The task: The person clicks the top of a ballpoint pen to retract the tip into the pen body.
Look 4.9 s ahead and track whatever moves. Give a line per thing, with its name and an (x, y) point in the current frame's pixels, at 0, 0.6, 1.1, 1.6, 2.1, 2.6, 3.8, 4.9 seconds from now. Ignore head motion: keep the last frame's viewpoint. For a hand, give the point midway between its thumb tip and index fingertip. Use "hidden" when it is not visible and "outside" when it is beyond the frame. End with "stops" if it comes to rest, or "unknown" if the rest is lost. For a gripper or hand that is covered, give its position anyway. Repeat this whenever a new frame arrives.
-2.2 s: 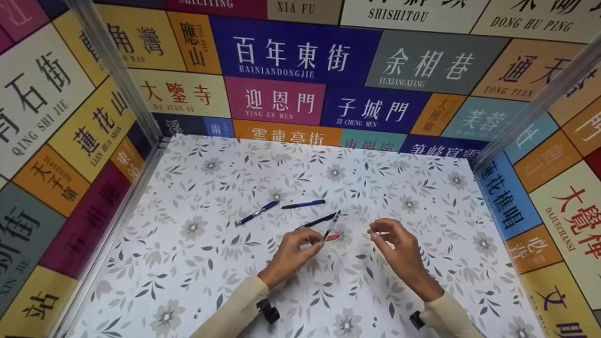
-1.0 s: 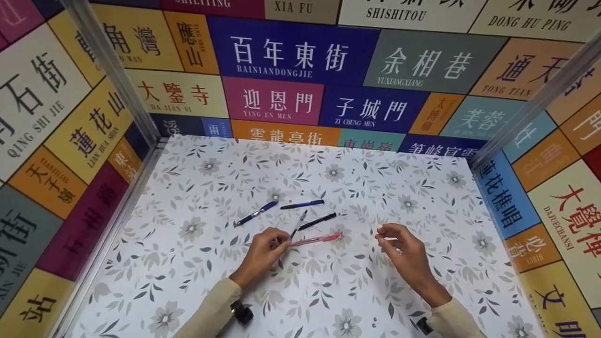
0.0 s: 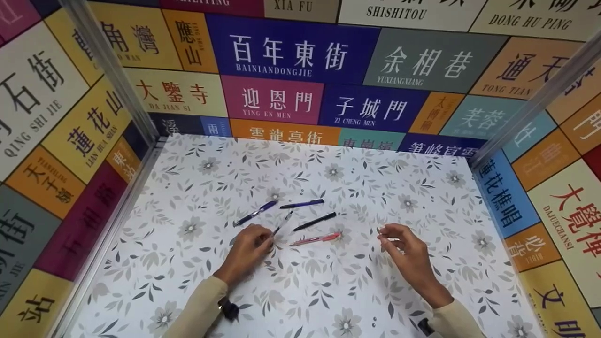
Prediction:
clear ballpoint pen: (278, 228) (270, 227) (264, 225) (261, 223) stops
left hand: (279, 234) (273, 231) (265, 229) (261, 227) (259, 225) (258, 223) (258, 220) (269, 223)

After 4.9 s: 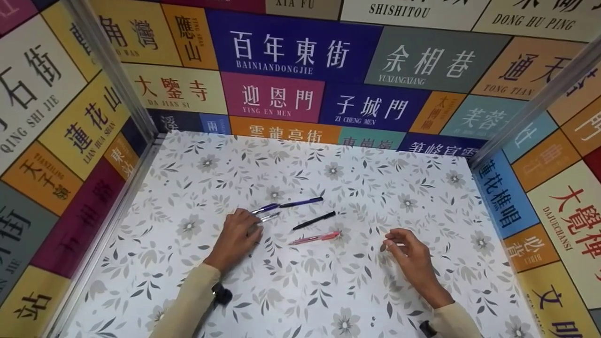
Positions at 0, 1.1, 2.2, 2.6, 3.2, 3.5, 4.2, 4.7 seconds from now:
left hand: (268, 221) (281, 223) (296, 223) (303, 221) (308, 220) (311, 217) (318, 216) (319, 216)

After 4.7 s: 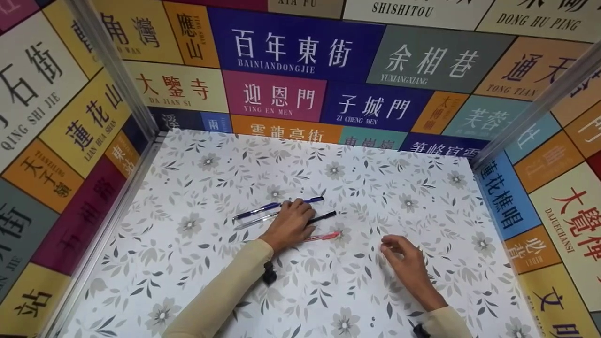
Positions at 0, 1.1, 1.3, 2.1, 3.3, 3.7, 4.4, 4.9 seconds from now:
black ballpoint pen: (316, 219) (317, 220) (317, 220) (319, 221) (329, 226) (335, 229) (340, 234) (345, 234)
left hand: (320, 216) (318, 217) (318, 218) (321, 220) (333, 227) (342, 231) (345, 233) (349, 234)
right hand: (387, 239) (389, 240) (388, 239) (387, 235) (388, 231) (378, 229) (370, 227) (366, 226)

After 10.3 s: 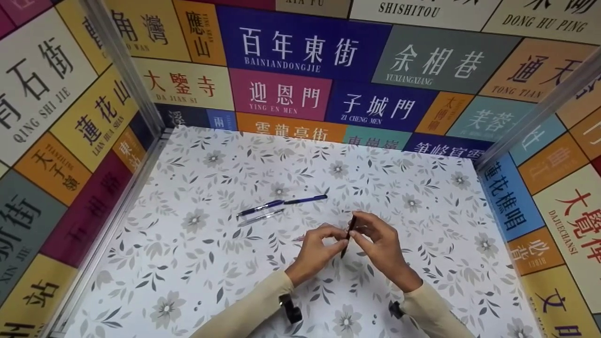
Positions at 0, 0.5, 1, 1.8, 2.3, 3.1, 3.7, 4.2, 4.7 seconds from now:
black ballpoint pen: (348, 236) (349, 234) (346, 233) (336, 227) (330, 224) (320, 217) stops
left hand: (355, 234) (354, 234) (351, 233) (341, 228) (333, 224) (322, 219) (319, 218) (316, 213) (327, 224)
right hand: (357, 219) (359, 217) (363, 216) (371, 223) (382, 226) (394, 230) stops

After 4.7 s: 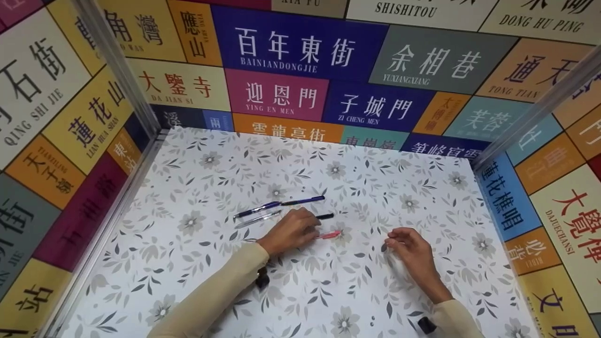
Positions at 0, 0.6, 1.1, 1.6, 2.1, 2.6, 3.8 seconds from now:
red ballpoint pen: (324, 236) (324, 236) (324, 236) (322, 240) (328, 236) (336, 239) (367, 255)
left hand: (325, 225) (328, 234) (323, 233) (321, 234) (330, 231) (336, 232) (358, 243)
right hand: (395, 233) (398, 236) (397, 237) (397, 237) (395, 235) (390, 231) (372, 230)

